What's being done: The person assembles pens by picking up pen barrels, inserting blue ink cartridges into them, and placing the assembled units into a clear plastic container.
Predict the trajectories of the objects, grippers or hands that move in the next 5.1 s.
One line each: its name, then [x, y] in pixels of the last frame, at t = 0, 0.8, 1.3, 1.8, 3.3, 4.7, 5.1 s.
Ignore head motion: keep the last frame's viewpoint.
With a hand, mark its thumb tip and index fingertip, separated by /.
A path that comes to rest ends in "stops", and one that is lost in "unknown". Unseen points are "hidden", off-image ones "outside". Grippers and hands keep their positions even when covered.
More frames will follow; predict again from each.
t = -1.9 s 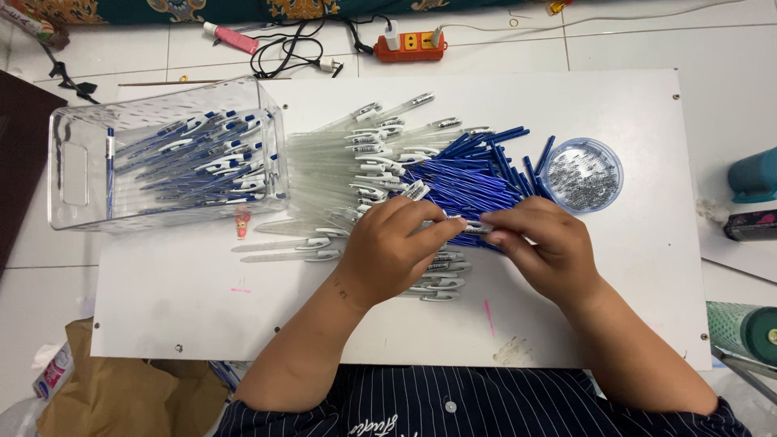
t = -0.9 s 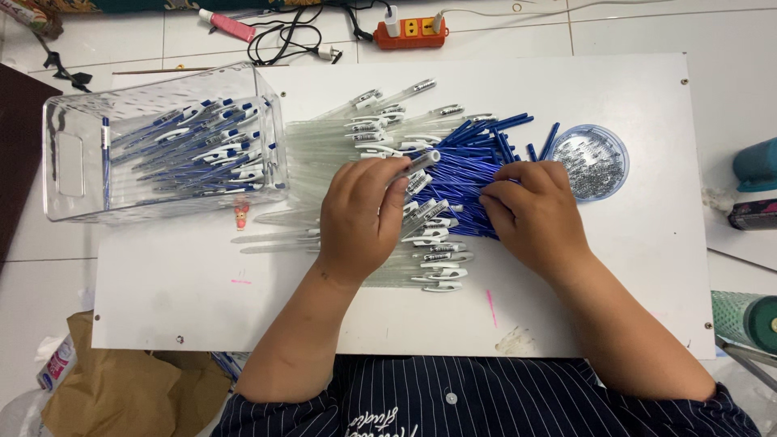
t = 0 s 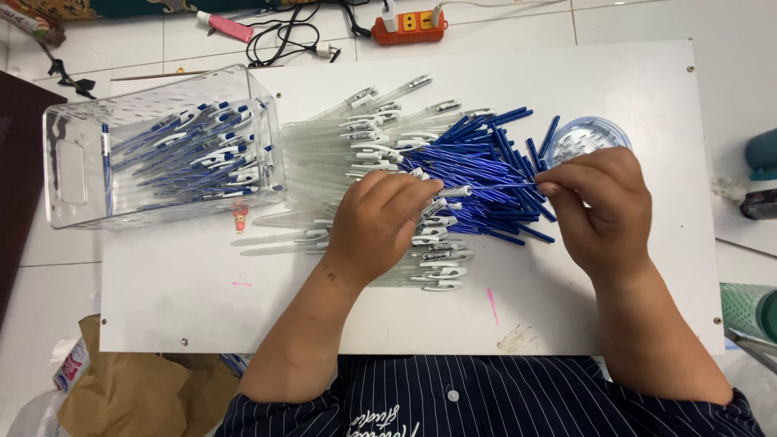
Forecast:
clear pen barrel with white clip: [447, 193] [389, 173] [410, 184] [431, 182] [437, 194] [158, 184] [158, 184]
short blue pen plunger: hidden [503, 141] [500, 144] [523, 137] [483, 188] hidden hidden
left hand: [420, 198]/[437, 188] [395, 179]/[390, 153] [413, 187]/[413, 162] [419, 195]/[428, 173] [426, 203]/[432, 183] [236, 198]/[243, 186] [376, 244]/[378, 230]
right hand: [546, 180]/[542, 184] [519, 152]/[521, 143] [518, 153]/[519, 144] [528, 142]/[530, 135] [493, 189]/[486, 181] [633, 140]/[629, 133] [585, 160]/[586, 139]

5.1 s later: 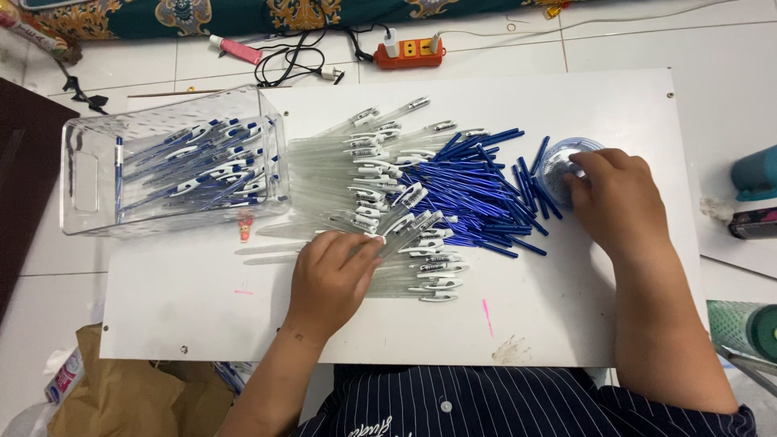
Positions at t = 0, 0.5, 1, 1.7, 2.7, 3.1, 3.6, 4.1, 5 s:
clear pen barrel with white clip: [374, 239] [378, 235] [389, 236] [407, 208] [448, 246] [370, 211] [415, 230] [419, 226] [432, 227]
thin blue ink cartridge: hidden hidden hidden hidden hidden hidden [486, 209] [502, 210] [496, 218]
left hand: [376, 255]/[379, 241] [370, 243]/[379, 243] [382, 239]/[385, 242] [409, 214]/[410, 208] [444, 249]/[452, 247] [370, 214]/[378, 201] [414, 225]/[419, 208] [420, 228]/[421, 219] [432, 241]/[441, 230]
right hand: [576, 179]/[576, 160] [576, 176]/[576, 169] [566, 178]/[570, 170] [591, 161]/[589, 159] [465, 250]/[463, 235] [501, 221]/[498, 203] [513, 216]/[509, 206] [564, 195]/[552, 199] [556, 199]/[542, 203]

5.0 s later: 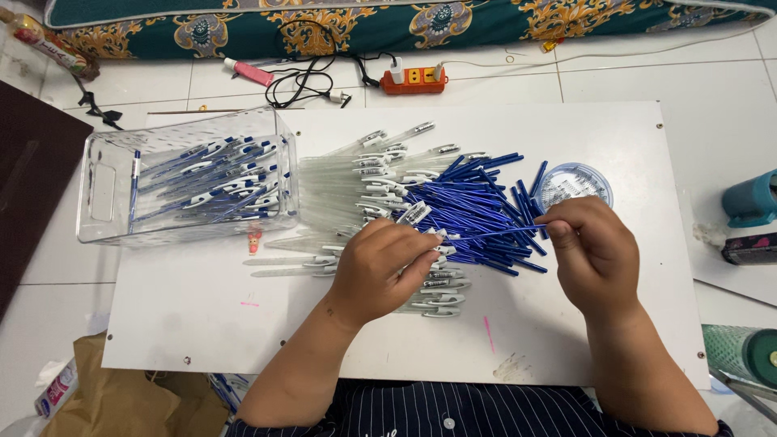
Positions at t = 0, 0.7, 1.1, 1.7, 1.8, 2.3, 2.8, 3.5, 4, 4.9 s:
clear pen barrel with white clip: [435, 240] [433, 235] [395, 217] [409, 218] [413, 216] [433, 240] [441, 243] [451, 242] [455, 223] [446, 211]
short blue pen plunger: hidden hidden hidden [520, 187] [517, 183] [482, 218] [469, 235] [495, 230] [508, 208] [487, 199]
left hand: [435, 254]/[443, 243] [425, 246]/[432, 231] [394, 225]/[399, 205] [409, 226]/[415, 199] [413, 229]/[420, 202] [417, 242]/[440, 236] [425, 245]/[446, 236] [435, 255]/[449, 236] [430, 237]/[457, 221] [423, 221]/[441, 207]
right hand: [552, 215]/[539, 220] [509, 241]/[516, 195] [566, 188]/[567, 176] [528, 191]/[530, 185] [526, 184]/[525, 183] [490, 209]/[480, 212] [478, 228]/[470, 233] [499, 230]/[475, 207] [523, 207]/[511, 202] [506, 190]/[493, 189]

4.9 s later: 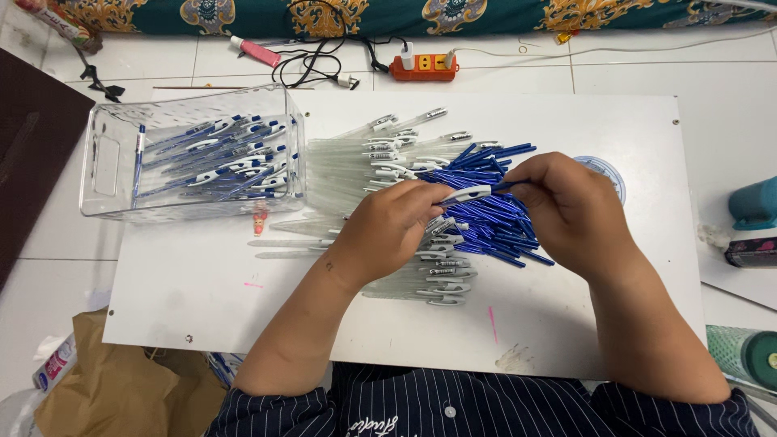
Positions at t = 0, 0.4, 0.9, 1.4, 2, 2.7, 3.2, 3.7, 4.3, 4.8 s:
clear pen barrel with white clip: [459, 197] [457, 197] [457, 197] [460, 197] [462, 195] [220, 153] [223, 144] hidden hidden hidden
left hand: [434, 207]/[453, 193] [433, 207]/[450, 194] [419, 215]/[445, 198] [431, 209]/[452, 197] [443, 208]/[455, 192] [204, 168]/[216, 150] [360, 183]/[370, 166] [365, 181]/[374, 178] [362, 183]/[372, 178] [362, 178]/[370, 171]
right hand: [520, 178]/[508, 176] [506, 179]/[495, 184] [517, 189]/[509, 185] [490, 188]/[482, 189] [500, 180]/[493, 180] [686, 168]/[669, 153] [585, 191]/[589, 176] [576, 206]/[569, 195] [593, 198]/[585, 188] [596, 194]/[588, 190]

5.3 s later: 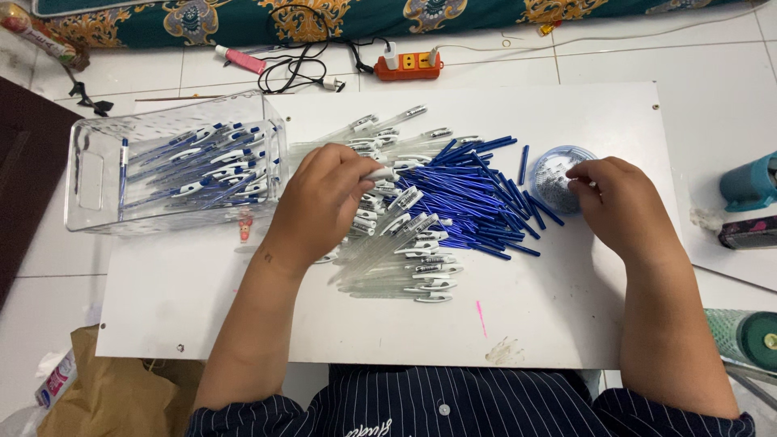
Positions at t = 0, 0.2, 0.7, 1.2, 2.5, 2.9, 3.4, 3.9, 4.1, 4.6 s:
clear pen barrel with white clip: [376, 175] [375, 193] [422, 204] [425, 206] [408, 193] [407, 192] [407, 194] [416, 202] [411, 195] [414, 193]
thin blue ink cartridge: hidden hidden hidden hidden hidden [474, 184] [518, 174] [473, 190] hidden hidden
left hand: [367, 183]/[376, 169] [372, 195]/[385, 187] [411, 213]/[428, 195] [407, 213]/[426, 199] [401, 200]/[413, 185] [397, 200]/[408, 186] [399, 203]/[411, 188] [406, 211]/[418, 196] [403, 205]/[416, 189] [404, 202]/[417, 188]
right hand: [578, 183]/[572, 176] [582, 181]/[570, 172] [483, 197]/[474, 192] [454, 206]/[440, 194] [472, 203]/[470, 196] [502, 181]/[504, 181] [594, 156]/[584, 163] [530, 171]/[522, 171] [512, 168]/[502, 153] [483, 162]/[481, 156]

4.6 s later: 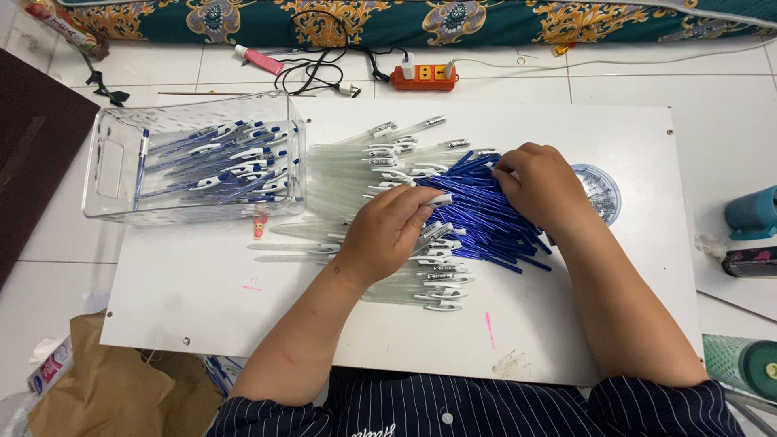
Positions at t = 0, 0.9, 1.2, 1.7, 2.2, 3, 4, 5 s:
clear pen barrel with white clip: [437, 200] [440, 204] [438, 202] [441, 205] [448, 213] [444, 199] [459, 212] [452, 200]
short blue pen plunger: hidden [507, 164] [514, 166] [496, 193] [470, 213] [477, 191] [479, 211] hidden
left hand: [427, 208]/[440, 196] [428, 211]/[442, 199] [429, 209]/[443, 197] [430, 210]/[446, 196] [436, 218]/[452, 203] [426, 215]/[439, 179] [439, 223]/[451, 207] [434, 214]/[441, 196]
right hand: [502, 175]/[500, 168] [515, 160]/[514, 157] [520, 158]/[513, 161] [506, 187]/[497, 180] [474, 209]/[476, 210] [507, 200]/[487, 169] [482, 205]/[465, 171] [488, 179]/[482, 178]

